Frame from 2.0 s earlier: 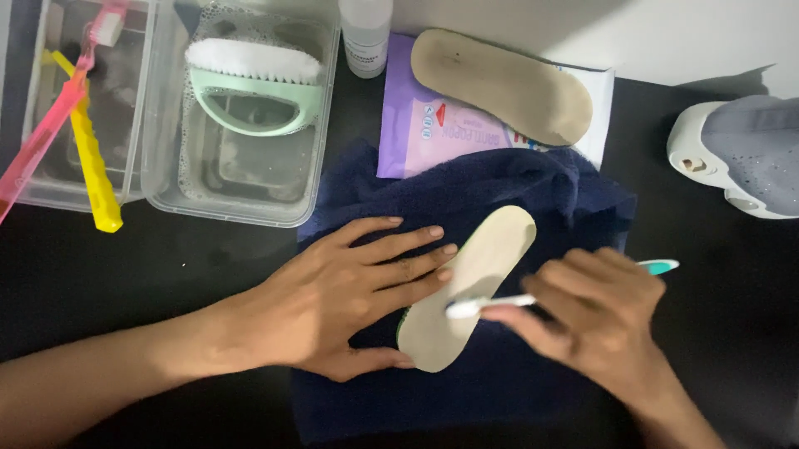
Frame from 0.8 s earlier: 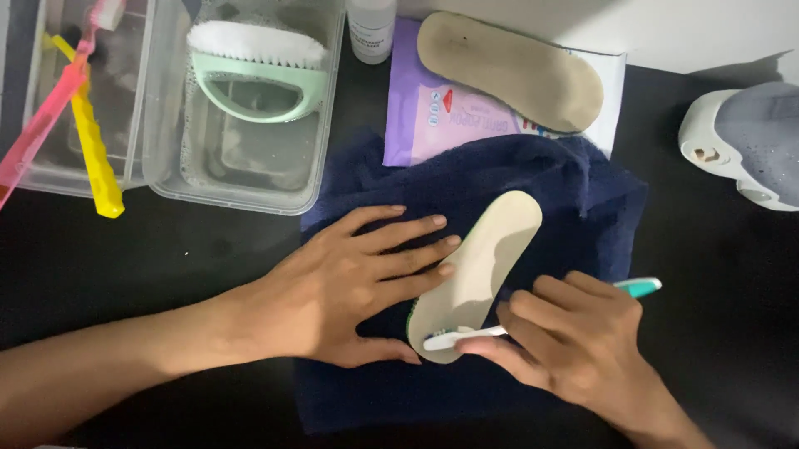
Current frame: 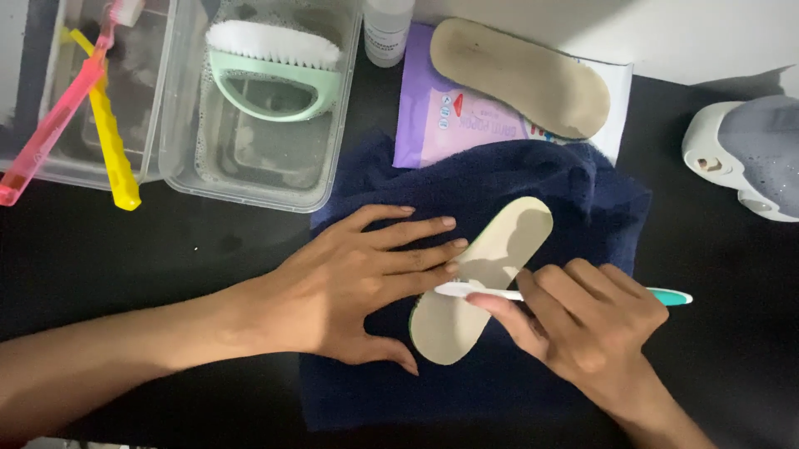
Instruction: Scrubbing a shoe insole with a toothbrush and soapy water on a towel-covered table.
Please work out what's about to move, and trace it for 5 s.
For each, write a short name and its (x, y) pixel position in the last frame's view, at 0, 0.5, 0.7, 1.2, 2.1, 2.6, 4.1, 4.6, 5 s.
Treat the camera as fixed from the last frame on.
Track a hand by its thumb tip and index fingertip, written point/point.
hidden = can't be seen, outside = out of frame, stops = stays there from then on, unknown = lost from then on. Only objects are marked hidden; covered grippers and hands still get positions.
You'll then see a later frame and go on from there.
white and teal toothbrush: (563, 296) (570, 291) (548, 316) (566, 316) (606, 289) (623, 276) (548, 338) (561, 291) (590, 215)
cream insole with green edge: (482, 281) (482, 279) (482, 276) (484, 274) (485, 271) (483, 270) (470, 269) stops
left hand: (423, 375)/(461, 269) (433, 370)/(461, 268) (438, 355)/(460, 269) (437, 353)/(467, 292) (436, 344)/(462, 296) (431, 344)/(461, 297) (439, 325)/(464, 226) (437, 338)/(459, 246) (437, 344)/(455, 243)
right hand: (465, 292)/(527, 290) (471, 299)/(545, 297) (460, 339)/(530, 331) (481, 347)/(552, 335) (521, 312)/(588, 313) (531, 292)/(603, 298) (492, 329)/(481, 289) (491, 311)/(515, 301) (554, 213)/(537, 201)

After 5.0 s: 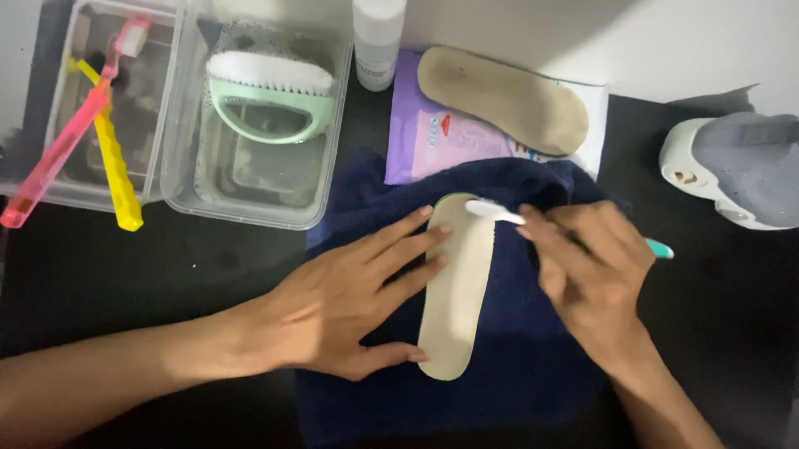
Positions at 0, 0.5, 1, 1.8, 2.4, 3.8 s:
white and teal toothbrush: (569, 231) (577, 296) (570, 358) (541, 327) (520, 349) (525, 323)
left hand: (427, 357)/(443, 258) (429, 387)/(444, 235) (427, 384)/(462, 281) (427, 384)/(461, 287) (427, 381)/(457, 271) (424, 383)/(452, 258)
right hand: (536, 229)/(520, 218) (523, 283)/(502, 282) (528, 359)/(492, 340) (499, 328)/(478, 318) (487, 363)/(458, 348) (471, 320)/(511, 344)

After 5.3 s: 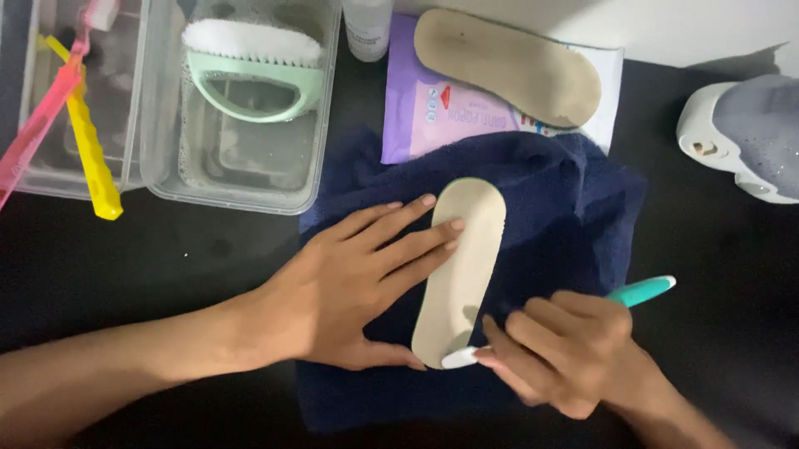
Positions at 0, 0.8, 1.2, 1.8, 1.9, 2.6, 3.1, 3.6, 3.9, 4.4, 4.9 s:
white and teal toothbrush: (559, 323) (557, 316) (560, 319) (621, 265) (603, 285) (590, 280) (596, 261) (568, 291) (609, 258) (600, 266) (578, 286)
cream insole with green edge: (458, 273) (459, 272) (459, 274) (458, 273) (458, 274) (458, 279) (439, 290) (429, 287) stops
left hand: (428, 369)/(455, 243) (427, 366)/(451, 241) (428, 367)/(454, 240) (426, 366)/(454, 242) (426, 367)/(453, 242) (421, 372)/(458, 276) (401, 420)/(370, 394) (432, 340)/(455, 243) (428, 347)/(456, 247) (426, 348)/(455, 247) (421, 348)/(452, 248)
right hand: (473, 351)/(489, 325) (480, 336)/(496, 346) (474, 336)/(519, 334) (539, 240)/(559, 253) (511, 285)/(537, 298) (507, 278)/(528, 292) (518, 256)/(541, 250) (481, 303)/(514, 307) (524, 255)/(554, 253) (509, 265)/(549, 267) (489, 302)/(533, 303)

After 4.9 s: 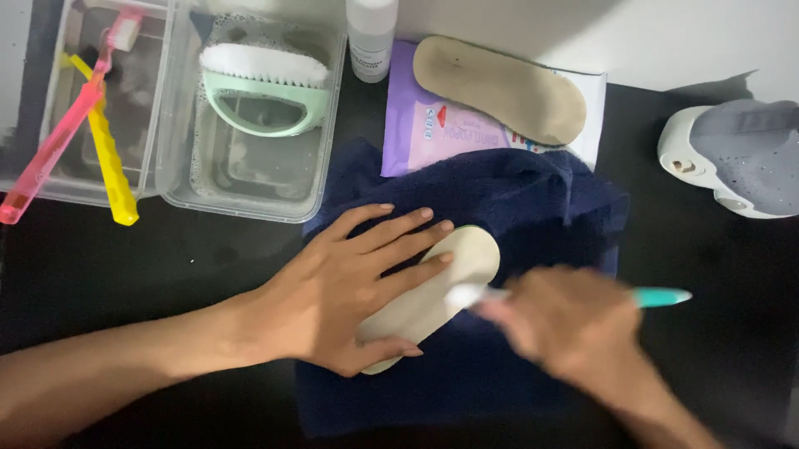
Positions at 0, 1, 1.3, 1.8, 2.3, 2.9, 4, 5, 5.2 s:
white and teal toothbrush: (569, 297) (532, 323) (612, 274) (527, 324) (562, 301) (506, 338) (606, 273) (616, 261) (553, 289)
cream insole with green edge: (427, 299) (428, 302) (427, 301) (428, 300) (440, 293) stops
left hand: (419, 354)/(451, 258) (424, 355)/(455, 260) (394, 425)/(454, 257) (406, 404)/(451, 264) (413, 409)/(447, 269) (412, 406)/(445, 270) (414, 402)/(446, 263) stops
right hand: (485, 311)/(527, 312) (436, 339)/(481, 348) (525, 268)/(558, 287) (438, 329)/(480, 339) (476, 302)/(513, 328) (420, 348)/(466, 369) (535, 258)/(555, 286) (551, 240)/(575, 283) (478, 295)/(509, 309)

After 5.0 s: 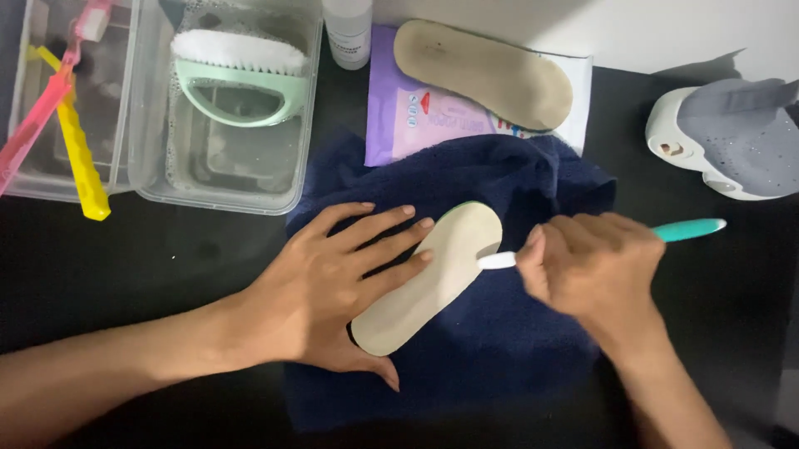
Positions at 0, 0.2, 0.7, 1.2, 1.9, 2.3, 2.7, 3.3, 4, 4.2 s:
white and teal toothbrush: (602, 244) (539, 275) (576, 249) (608, 241) (611, 235) (610, 237) (612, 237) (609, 260) (570, 267) (578, 265)
cream insole with green edge: (427, 279) (427, 281) (424, 271) (416, 267) (415, 271) (417, 271) (417, 270) (418, 289) stops
left hand: (404, 390)/(430, 254) (405, 391)/(431, 257) (376, 328)/(428, 261) (367, 316)/(420, 277) (397, 312)/(421, 278) (409, 312)/(425, 276) (411, 310)/(427, 266) (392, 319)/(434, 279) (411, 313)/(420, 292) (412, 311)/(422, 291)
right hand: (536, 225)/(562, 268) (464, 283)/(496, 296) (511, 241)/(534, 264) (558, 215)/(574, 263) (557, 209)/(580, 265) (550, 216)/(578, 271) (538, 228)/(567, 270) (575, 249)/(596, 296) (507, 281)/(538, 306) (516, 274)/(555, 308)

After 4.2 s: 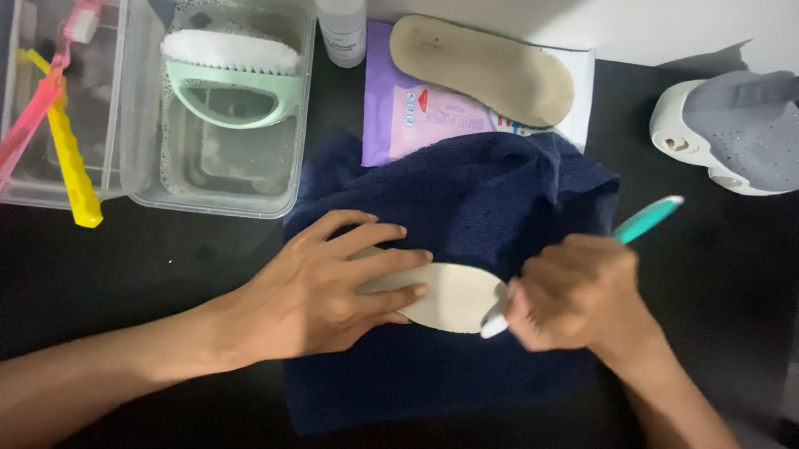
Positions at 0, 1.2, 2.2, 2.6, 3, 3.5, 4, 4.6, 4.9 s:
white and teal toothbrush: (581, 266) (588, 246) (599, 250) (589, 258) (583, 258) (564, 272) (569, 256) (554, 263) (548, 275)
right hand: (518, 275)/(558, 309) (528, 240)/(559, 281) (536, 245)/(569, 287) (537, 256)/(567, 291) (521, 256)/(549, 285) (494, 286)/(523, 304) (512, 241)/(542, 279) (498, 238)/(527, 282) (472, 288)/(513, 311)

